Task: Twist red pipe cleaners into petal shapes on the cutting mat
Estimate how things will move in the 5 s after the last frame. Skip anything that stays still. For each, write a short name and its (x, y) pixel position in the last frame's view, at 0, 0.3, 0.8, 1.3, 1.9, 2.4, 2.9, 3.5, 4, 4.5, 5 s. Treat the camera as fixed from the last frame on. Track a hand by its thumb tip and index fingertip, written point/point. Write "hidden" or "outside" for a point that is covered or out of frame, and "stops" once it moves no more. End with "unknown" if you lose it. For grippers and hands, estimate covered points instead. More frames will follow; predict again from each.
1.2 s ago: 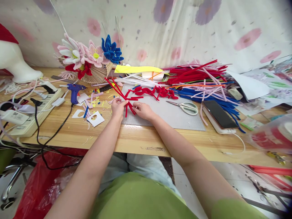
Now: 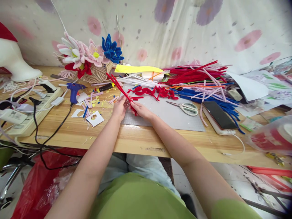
red pipe cleaner bundle: (126, 97) (125, 98) (120, 99) (126, 100) (130, 96) (130, 93) (114, 93) (124, 97) (120, 97) (132, 98) (136, 99)
short red pipe cleaner piece: (134, 100) (134, 100) (134, 100) (134, 100) (134, 100) (134, 100) (134, 100) (133, 99) (133, 99) (138, 106) (137, 107)
left hand: (127, 95)/(128, 95) (116, 90)/(126, 92) (116, 88)/(119, 93) (122, 92)/(123, 92) (127, 89)/(129, 94) (135, 97)/(136, 99) (118, 93)/(120, 94) (126, 97)/(127, 99) (122, 96)/(124, 99) (136, 102)/(134, 104) (138, 105)/(136, 107)
right hand: (129, 103)/(130, 109) (129, 104)/(131, 110) (126, 107)/(129, 113) (128, 106)/(132, 114) (131, 100)/(132, 108) (129, 103)/(132, 107) (127, 111)/(130, 116) (136, 101)/(136, 101) (136, 100)/(137, 101) (141, 102)/(144, 104) (138, 103)/(139, 101)

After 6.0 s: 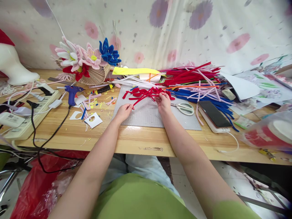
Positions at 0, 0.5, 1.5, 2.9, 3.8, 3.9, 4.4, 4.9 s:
red pipe cleaner bundle: (138, 101) (139, 102) (137, 105) (133, 103) (131, 102) stops
left hand: (134, 105)/(134, 109) (135, 106)/(135, 110) (134, 105)/(133, 102) (136, 103)/(132, 102) (134, 103)/(132, 102) (134, 102)/(131, 103) (132, 101)/(129, 102) (136, 105)/(133, 103)
right hand: (159, 93)/(161, 94) (153, 96)/(155, 96) (137, 104)/(138, 105) (132, 108)/(138, 101) (134, 108)/(136, 108) (134, 109)/(135, 109) (134, 111)/(136, 110) (135, 105)/(137, 106)

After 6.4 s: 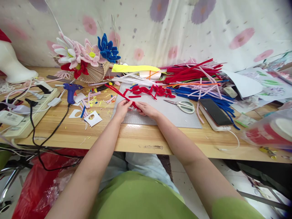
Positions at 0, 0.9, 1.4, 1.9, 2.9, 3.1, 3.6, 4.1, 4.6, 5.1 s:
red pipe cleaner bundle: (128, 100) (121, 100) (116, 97) (121, 99) (117, 96) (118, 95) (119, 95) (123, 96) (131, 90) (127, 93)
left hand: (133, 98)/(132, 102) (109, 84)/(109, 86) (108, 84)/(106, 84) (111, 77)/(111, 81) (108, 82)/(106, 82) (109, 82)/(108, 81) (109, 80)/(108, 80) (109, 77)/(110, 76) (136, 95)/(139, 96) (128, 93)/(131, 94)
right hand: (133, 102)/(135, 108) (124, 104)/(127, 111) unknown

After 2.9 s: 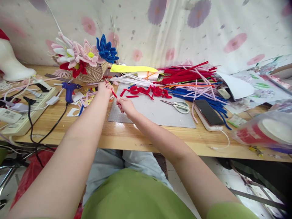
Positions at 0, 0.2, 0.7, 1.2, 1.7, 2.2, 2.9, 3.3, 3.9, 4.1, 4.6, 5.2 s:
red pipe cleaner bundle: (115, 96) (116, 95) (117, 95) (121, 96) (128, 90) (124, 93) (134, 103) (132, 100) (134, 98) (134, 98) (137, 95) (135, 99)
left hand: (106, 82)/(105, 82) (108, 82)/(106, 81) (108, 80)/(106, 80) (107, 77)/(108, 77) (134, 96)/(136, 96) (126, 93)/(128, 95) (134, 102)/(134, 104) (130, 102)/(128, 101) (131, 103)/(129, 101) (132, 102)/(131, 101) (135, 101)/(137, 103) (132, 103)/(132, 102)
right hand: (116, 98)/(117, 104) (117, 97)/(118, 103) (120, 97)/(121, 104) (127, 103)/(128, 107) (130, 98)/(131, 104) (124, 102)/(126, 108) (134, 98)/(136, 102) (133, 100)/(133, 100) (131, 100)/(133, 102) (132, 99)/(135, 101) (135, 97)/(135, 96) (133, 100)/(133, 100)

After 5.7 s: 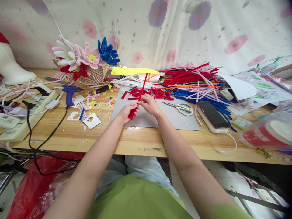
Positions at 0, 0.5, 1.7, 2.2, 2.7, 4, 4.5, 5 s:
red pipe cleaner bundle: (138, 103) (137, 100) (133, 105) (133, 106) (135, 108) (139, 107) stops
left hand: (138, 105)/(138, 108) (136, 105)/(138, 106) (134, 101)/(135, 100) (134, 102)/(136, 102) unknown
right hand: (138, 102)/(140, 105) (136, 102)/(138, 105) (133, 109)/(137, 112) (134, 102)/(134, 103) (134, 103)/(137, 105) (139, 97)/(142, 101) (138, 100)/(140, 102) (137, 102)/(140, 102)

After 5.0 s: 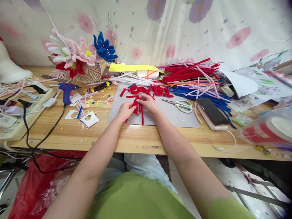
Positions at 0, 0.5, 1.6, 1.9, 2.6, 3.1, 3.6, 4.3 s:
left hand: (139, 106)/(139, 106) (137, 106)/(137, 108) (137, 102)/(136, 102) (140, 105)/(138, 103) (136, 102)/(140, 103) (138, 103)/(141, 105) (137, 103)/(140, 103) (138, 104)/(144, 101)
right hand: (136, 100)/(138, 100) (134, 100)/(138, 100) (135, 101)/(135, 104) (134, 101)/(134, 103) (137, 100)/(136, 103) (136, 98)/(134, 101) (142, 92)/(135, 96) (142, 91)/(139, 96)

